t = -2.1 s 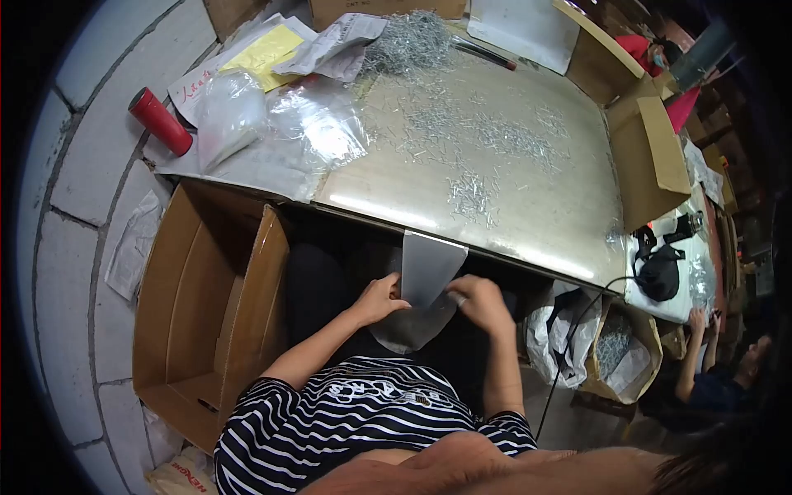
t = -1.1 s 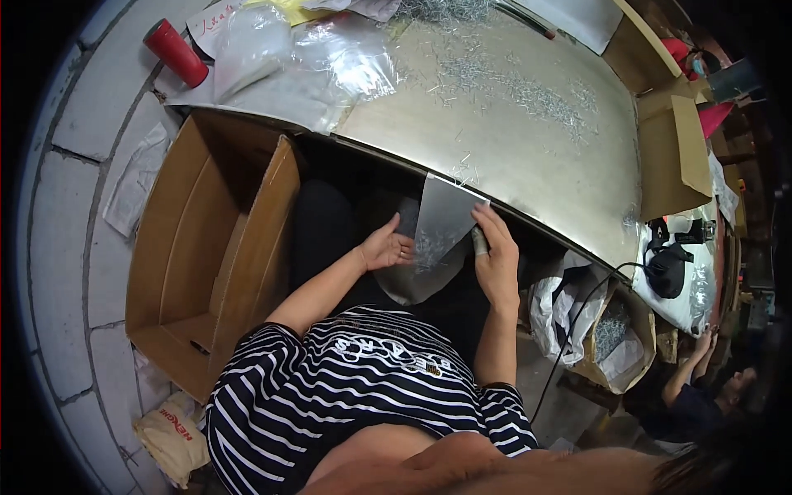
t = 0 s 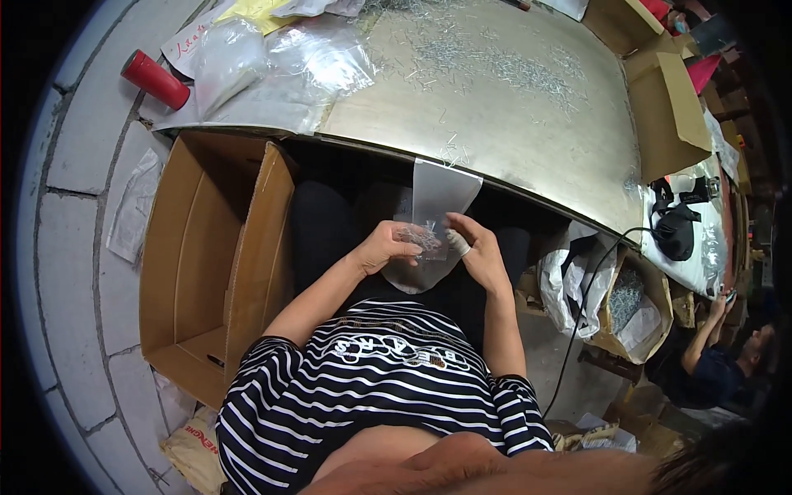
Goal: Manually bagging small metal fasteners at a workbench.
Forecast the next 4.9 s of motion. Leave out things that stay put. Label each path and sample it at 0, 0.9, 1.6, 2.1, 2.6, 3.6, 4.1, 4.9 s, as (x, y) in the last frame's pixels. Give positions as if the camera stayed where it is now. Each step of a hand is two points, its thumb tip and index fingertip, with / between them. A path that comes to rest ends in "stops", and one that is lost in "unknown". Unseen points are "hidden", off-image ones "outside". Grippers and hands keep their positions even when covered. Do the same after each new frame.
small clear plastic bag: (423, 239) (621, 193) (639, 176) stops
small clear plastic bag: hidden hidden hidden (343, 61) (354, 117) (410, 268) (429, 228) (429, 231)
left hand: (420, 252)/(430, 235) (420, 236)/(429, 238) (422, 239)/(431, 240) (381, 117)/(365, 93) (369, 136)/(367, 129) (406, 254)/(405, 252) (422, 221)/(420, 207) (401, 197)/(428, 226)
right hand: (452, 233)/(451, 217) (629, 197)/(630, 196) (641, 183)/(643, 180) (499, 80)/(501, 63) (488, 128)/(482, 101) (427, 267)/(425, 264) (456, 110)/(461, 84) (462, 144)/(460, 122)

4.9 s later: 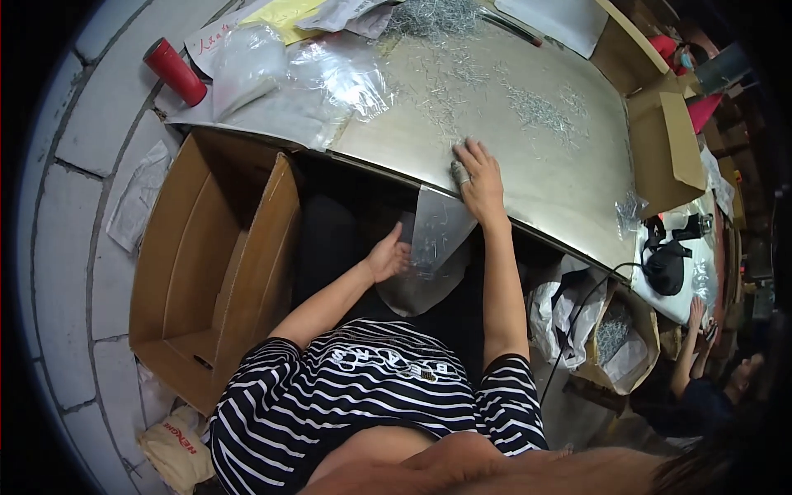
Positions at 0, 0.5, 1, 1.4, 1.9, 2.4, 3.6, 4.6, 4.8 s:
small clear plastic bag: (423, 256) (422, 273) (422, 271) (414, 282) (442, 264) (624, 223) (624, 214) stops
small clear plastic bag: hidden hidden hidden hidden hidden hidden (415, 165) (423, 257) (425, 262)
left hand: (398, 221)/(422, 251) (398, 236)/(424, 263) (417, 288)/(424, 267) (414, 289)/(419, 278) (416, 240)/(434, 239) (413, 246)/(422, 245) (408, 165)/(400, 159) (420, 249)/(418, 232) (413, 238)/(423, 248)
right hand: (461, 175)/(462, 153) (472, 263)/(462, 233) (443, 268)/(434, 244) (421, 278)/(414, 266) (454, 259)/(455, 255) (624, 230)/(627, 220) (466, 147)/(469, 127) (505, 172)/(510, 154) (460, 187)/(461, 159)

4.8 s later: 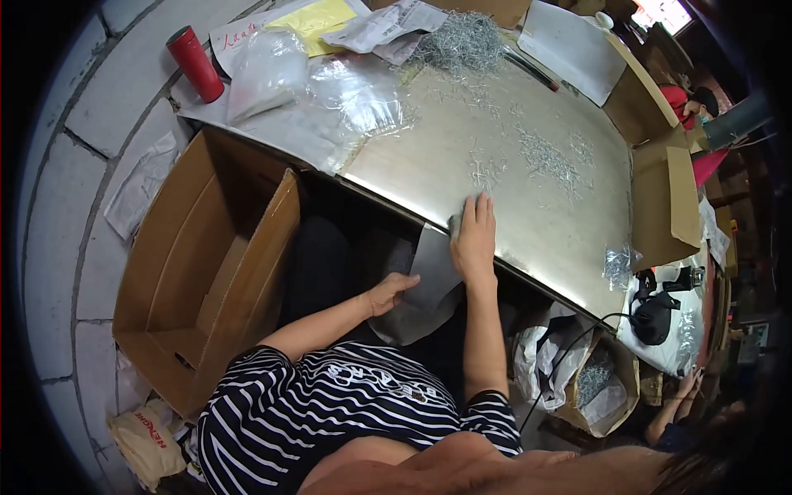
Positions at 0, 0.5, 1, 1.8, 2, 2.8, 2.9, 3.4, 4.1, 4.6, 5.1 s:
small clear plastic bag: (422, 295) (421, 298) (409, 306) (425, 287) (433, 288) (619, 265) stops
small clear plastic bag: hidden hidden hidden hidden hidden hidden hidden (388, 143) (394, 178) (429, 242) (401, 323)
left hand: (413, 269)/(421, 279) (414, 290)/(428, 295) (411, 317)/(417, 304) (421, 295)/(427, 285) (425, 298)/(431, 288) (403, 251)/(409, 251) (395, 214)/(401, 210) (400, 165)/(397, 136) (397, 204)/(399, 193) (414, 227)/(416, 225) (409, 307)/(411, 306)
right hand: (467, 225)/(472, 198) (469, 296)/(466, 276) (416, 309)/(413, 295) (438, 293)/(441, 283) (440, 289)/(442, 284) (609, 241)/(616, 226) (594, 200)/(601, 186) (526, 180)/(541, 167) (510, 205)/(522, 182) (437, 248)/(438, 246) (415, 320)/(416, 314)

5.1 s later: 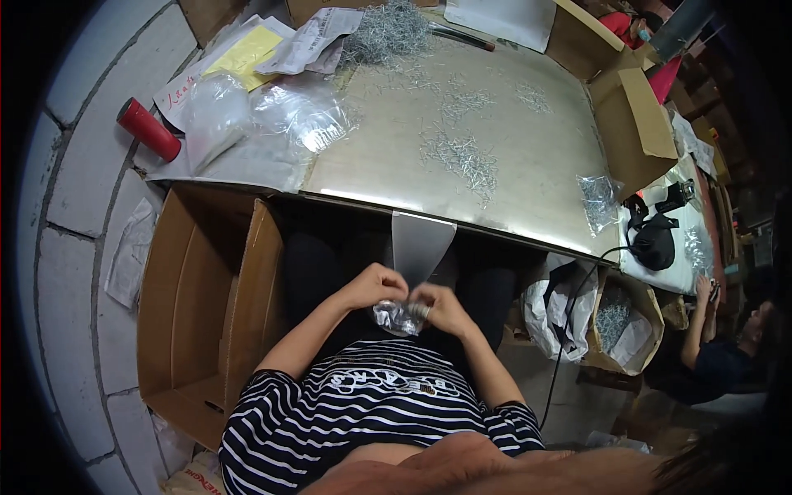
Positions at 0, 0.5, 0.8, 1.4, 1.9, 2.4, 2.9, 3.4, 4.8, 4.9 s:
small clear plastic bag: (398, 316) (390, 305) (408, 279) (408, 279) (409, 285) (407, 287) (411, 301) (418, 273) (426, 262) (490, 259)
left hand: (401, 298)/(403, 296) (390, 293)/(386, 288) (399, 281)/(396, 273) (376, 256)/(403, 275) (383, 258)/(422, 270) (409, 302)/(412, 290) (402, 316)/(419, 290) (411, 277)/(415, 260) (383, 249)/(405, 245) (379, 247)/(401, 247)
right hand: (411, 309)/(410, 303) (471, 203)/(468, 190) (477, 162)/(468, 142) (447, 221)/(451, 193) (449, 278)/(443, 260) (420, 293)/(412, 276) (433, 277)/(428, 264) (429, 266)/(429, 256) (448, 256)/(447, 255) (494, 239)/(496, 240)

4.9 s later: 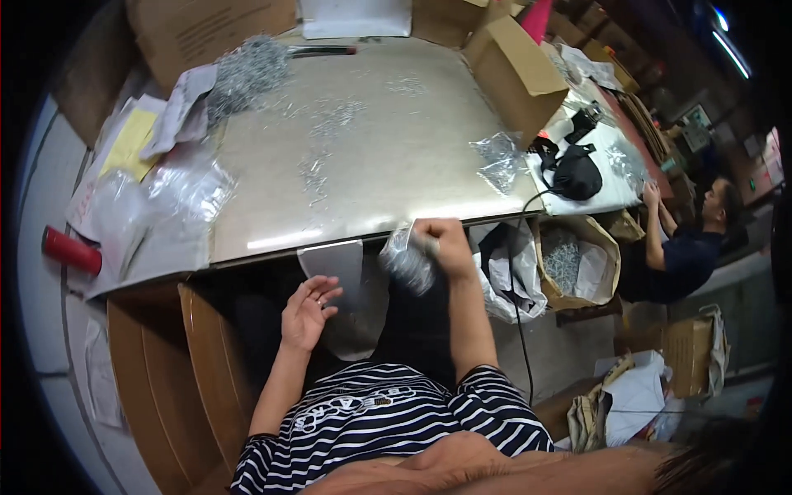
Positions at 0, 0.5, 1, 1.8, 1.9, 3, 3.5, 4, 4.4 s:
small clear plastic bag: (407, 259) (484, 153) (496, 161) stops
small clear plastic bag: hidden hidden hidden (254, 236) (249, 235) (352, 333) (345, 309) stops
left hand: (300, 287)/(321, 279) (316, 289)/(327, 284) (290, 250)/(297, 244) (268, 243)/(261, 224) (259, 239)/(257, 228) (336, 327)/(333, 323) (340, 309)/(332, 294) (301, 289)/(335, 298) (303, 289)/(342, 310)
right hand: (406, 238)/(408, 238) (497, 152)/(490, 138) (388, 89)/(386, 75) (369, 186)/(359, 162) (357, 199)/(351, 176) (363, 326)/(363, 323) (393, 186)/(395, 166) (331, 247)/(318, 218) (355, 281)/(331, 260)

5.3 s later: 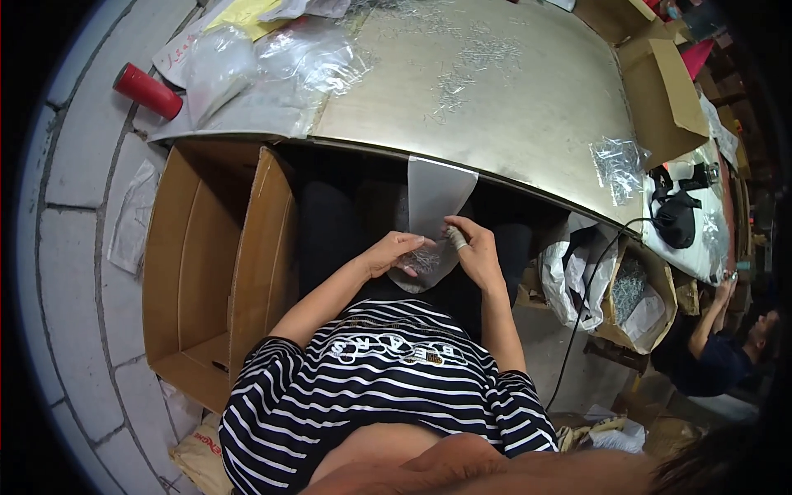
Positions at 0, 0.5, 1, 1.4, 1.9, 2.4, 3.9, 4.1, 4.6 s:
small clear plastic bag: (424, 256) (556, 199) (614, 169) stops
small clear plastic bag: hidden hidden hidden (351, 99) (369, 122) (367, 126) (422, 234) (422, 236) (418, 242)
left hand: (422, 242)/(432, 247) (403, 214)/(419, 211) (409, 211)/(416, 205) (374, 140)/(361, 110) (377, 146)/(371, 141) (365, 127)/(351, 125) (415, 226)/(412, 211) (412, 227)/(409, 225) (381, 203)/(411, 223)
right hand: (447, 233)/(443, 220) (564, 194)/(562, 194) (581, 159)/(587, 145) (448, 94)/(445, 70) (460, 165)/(453, 150) (428, 241)/(419, 229) (501, 86)/(503, 79) (476, 108)/(480, 102) (441, 167)/(438, 140)

